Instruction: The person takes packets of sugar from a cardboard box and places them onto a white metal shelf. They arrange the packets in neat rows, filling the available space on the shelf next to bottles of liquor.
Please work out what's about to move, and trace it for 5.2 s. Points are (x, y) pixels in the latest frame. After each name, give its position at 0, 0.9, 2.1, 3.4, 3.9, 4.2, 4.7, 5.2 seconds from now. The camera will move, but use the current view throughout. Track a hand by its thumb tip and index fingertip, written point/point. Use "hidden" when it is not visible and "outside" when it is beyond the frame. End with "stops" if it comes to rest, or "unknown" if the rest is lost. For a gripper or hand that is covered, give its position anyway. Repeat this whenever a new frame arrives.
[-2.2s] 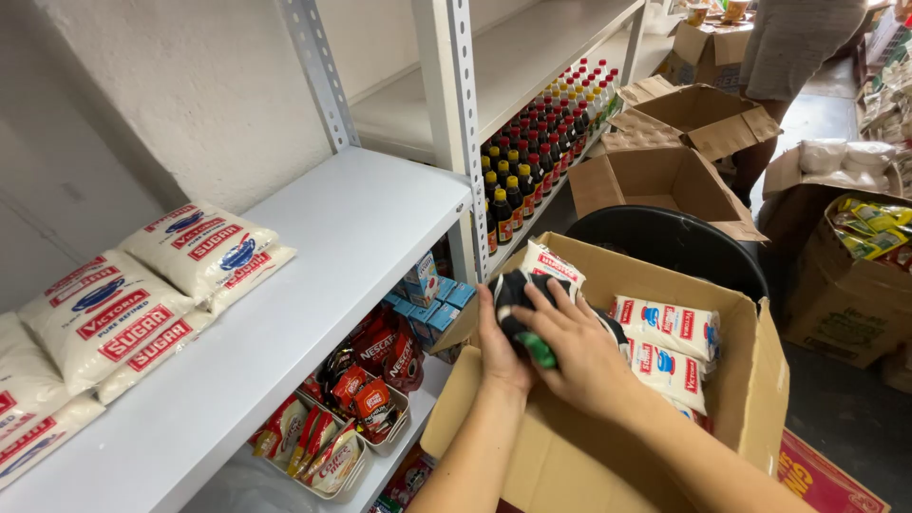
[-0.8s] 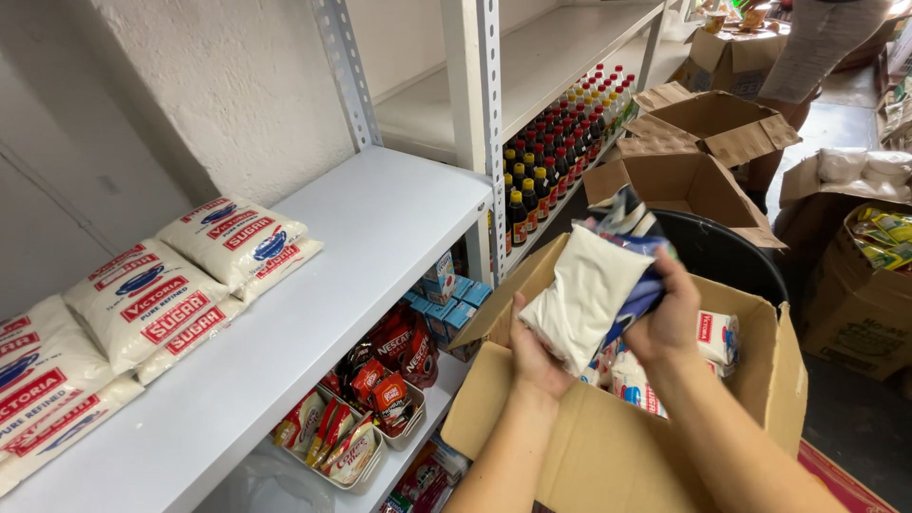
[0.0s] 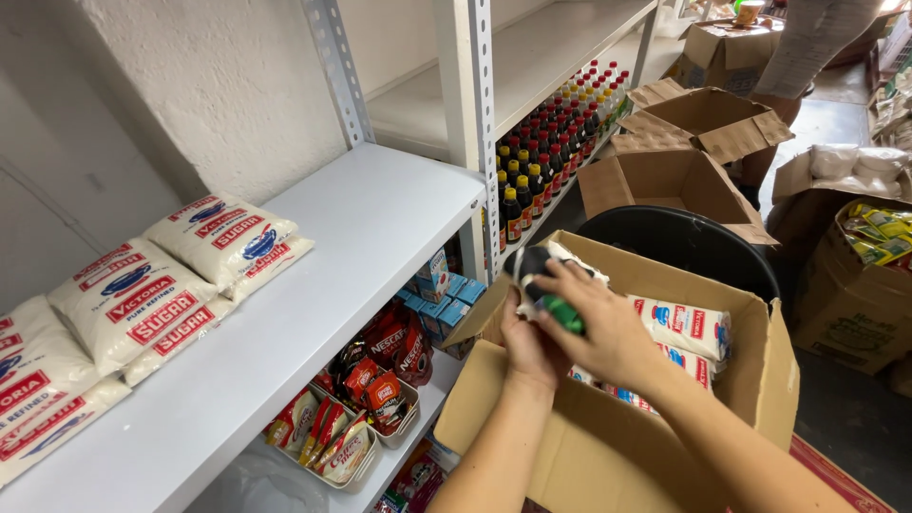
dark patterned cloth: (544, 289) hidden (661, 364) stops
white Victoria sugar packet: (559, 278) (536, 287) (555, 319) (388, 380) outside outside outside outside
left hand: (512, 287)/(555, 264) (505, 289)/(520, 242) (581, 294)/(551, 278) (361, 381)/(359, 352) outside outside outside outside
right hand: (543, 319)/(538, 282) (623, 279)/(592, 264) (627, 328)/(564, 304) (366, 256)/(350, 288) outside outside outside outside

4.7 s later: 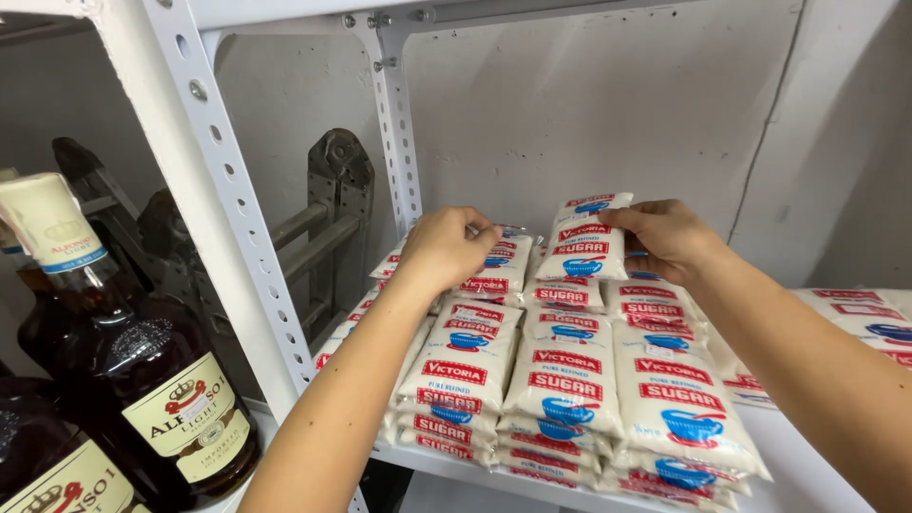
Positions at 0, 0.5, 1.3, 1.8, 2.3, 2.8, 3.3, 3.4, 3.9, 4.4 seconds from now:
white Victoria sugar packet: (584, 239) (563, 255) (568, 268) (569, 268) (566, 270) (559, 275) (572, 269) stops
left hand: (498, 232)/(488, 230) (489, 254)/(482, 247) (484, 274)/(472, 278) (479, 280)/(471, 282) (480, 282)/(470, 284) (478, 279)/(470, 281) (480, 280)/(478, 279) (484, 281)/(484, 274) (648, 214)/(663, 189) outside
right hand: (604, 213)/(607, 219) (581, 227)/(581, 236) (548, 253)/(539, 233) (543, 218)/(542, 195) (542, 249)/(548, 231) (531, 257)/(540, 234) (614, 241)/(617, 206) (645, 255)/(649, 213) (879, 318)/(857, 253) outside

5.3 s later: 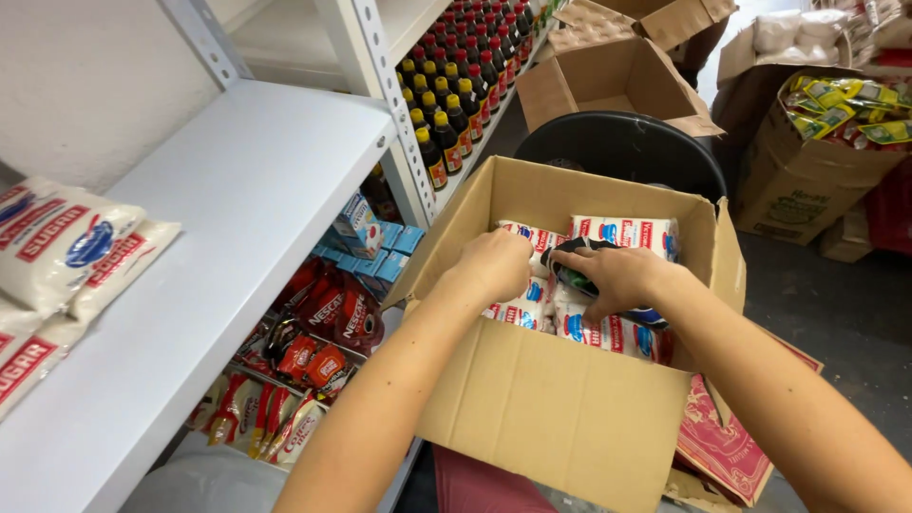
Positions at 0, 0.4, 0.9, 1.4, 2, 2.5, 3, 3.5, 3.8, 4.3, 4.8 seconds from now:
dark patterned cloth: (581, 268) (639, 209) (650, 198) (668, 185) (647, 198) (579, 219) (505, 261) (585, 279) (543, 267) (613, 128) (601, 225)
white Victoria sugar packet: hidden (603, 286) (611, 286) (621, 287) (538, 247) (536, 247) (518, 214) (574, 209) (593, 227) (564, 234) (547, 250)
left hand: (527, 273)/(518, 269) (553, 280)/(546, 277) (588, 261)/(560, 259) (629, 270)/(600, 271) (534, 242)/(535, 226) (530, 226)/(539, 220) (433, 219)/(503, 207) (578, 241)/(558, 192) (511, 224)/(504, 179) (467, 230)/(546, 206) (522, 225)/(540, 214)
right hand: (591, 325)/(551, 249) (641, 217)/(650, 193) (646, 212)/(660, 188) (659, 202)/(676, 177) (639, 206)/(651, 177) (566, 224)/(569, 201) (535, 305)/(502, 272) (615, 210)/(592, 212) (642, 223)/(615, 196) (670, 149)/(629, 124) (595, 200)/(590, 180)

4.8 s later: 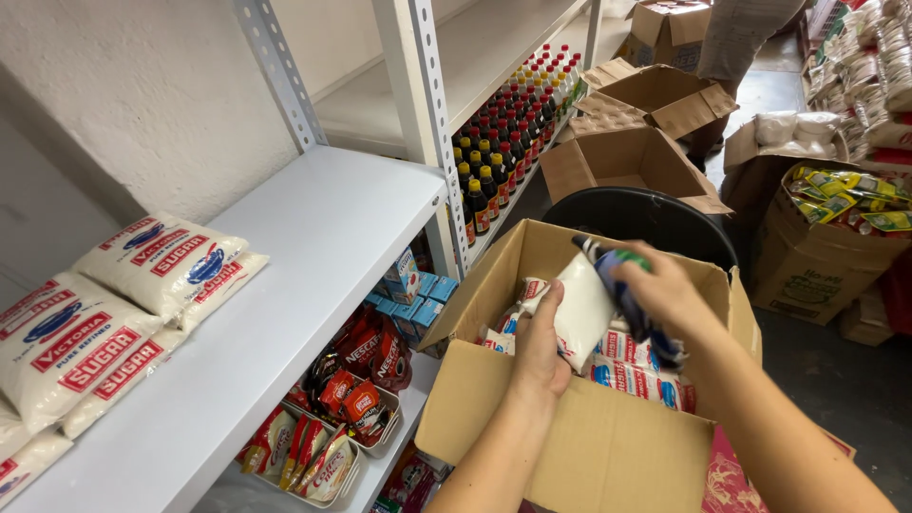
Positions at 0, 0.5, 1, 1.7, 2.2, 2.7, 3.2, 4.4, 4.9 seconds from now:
dark patterned cloth: (627, 288) (526, 323) (608, 363) (617, 401) (617, 401) (617, 401) hidden hidden hidden
white Victoria sugar packet: (577, 309) (542, 282) (503, 286) (513, 343) (374, 334) (274, 370) (244, 414) (240, 350) (22, 428)
left hand: (555, 286)/(569, 278) (472, 276)/(523, 272) (486, 278)/(491, 263) (485, 431)/(514, 345) (325, 370)/(345, 346) (197, 390)/(221, 372) (190, 346)/(179, 344) (230, 332)/(181, 315) outside
right hand: (618, 268)/(613, 252) (543, 369)/(514, 322) (598, 311)/(585, 296) (543, 301)/(499, 293) (375, 321)/(352, 272) (325, 323)/(313, 328) (325, 321)/(303, 330) (248, 303)/(229, 314) (61, 391)/(60, 376)

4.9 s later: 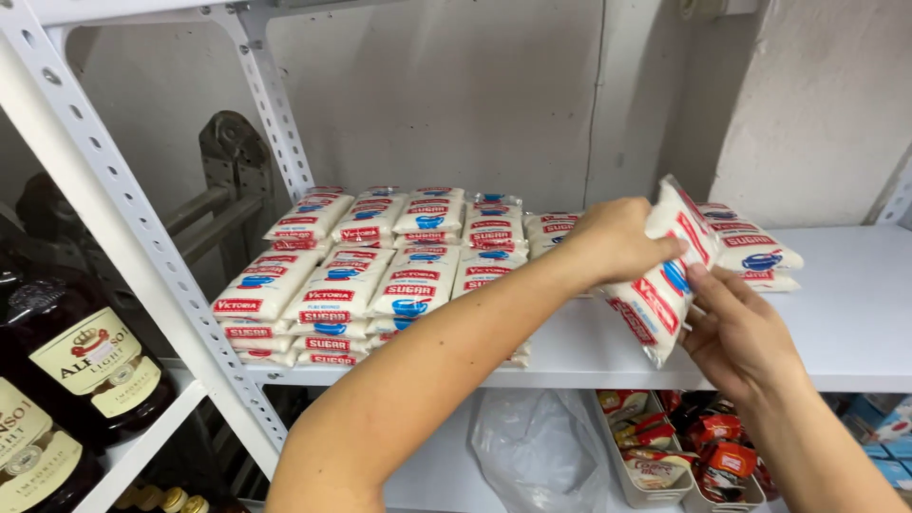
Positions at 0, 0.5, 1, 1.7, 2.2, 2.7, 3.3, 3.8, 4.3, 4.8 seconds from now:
white Victoria sugar packet: (664, 271) (552, 190) (486, 193) (489, 202) (482, 208) (487, 212) (489, 217) (484, 210) stops
left hand: (685, 248)/(648, 228) (474, 197)/(467, 185) (394, 226)/(407, 211) (376, 230)/(410, 211) (382, 231)/(409, 214) (383, 239)/(409, 222) (381, 242)/(409, 218) (388, 237)/(410, 216) (438, 204)/(435, 188) (441, 214)/(437, 191)
right hand: (701, 268)/(683, 261) (565, 160)/(575, 167) (500, 167)/(503, 177) (491, 185)/(514, 186) (450, 198)/(463, 181) (459, 188)/(464, 174) (462, 207)/(472, 190) (469, 173)/(478, 153) (483, 217)/(481, 183) (479, 230)/(480, 195)

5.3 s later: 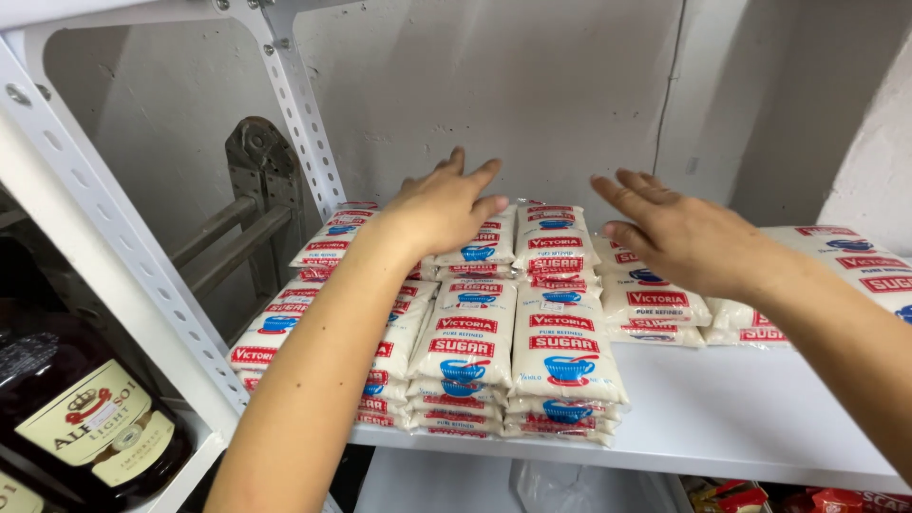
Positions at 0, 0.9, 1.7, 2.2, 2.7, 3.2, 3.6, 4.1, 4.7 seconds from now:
left hand: (504, 199)/(495, 159) outside outside outside outside outside outside outside outside
right hand: (612, 231)/(599, 176) outside outside unknown

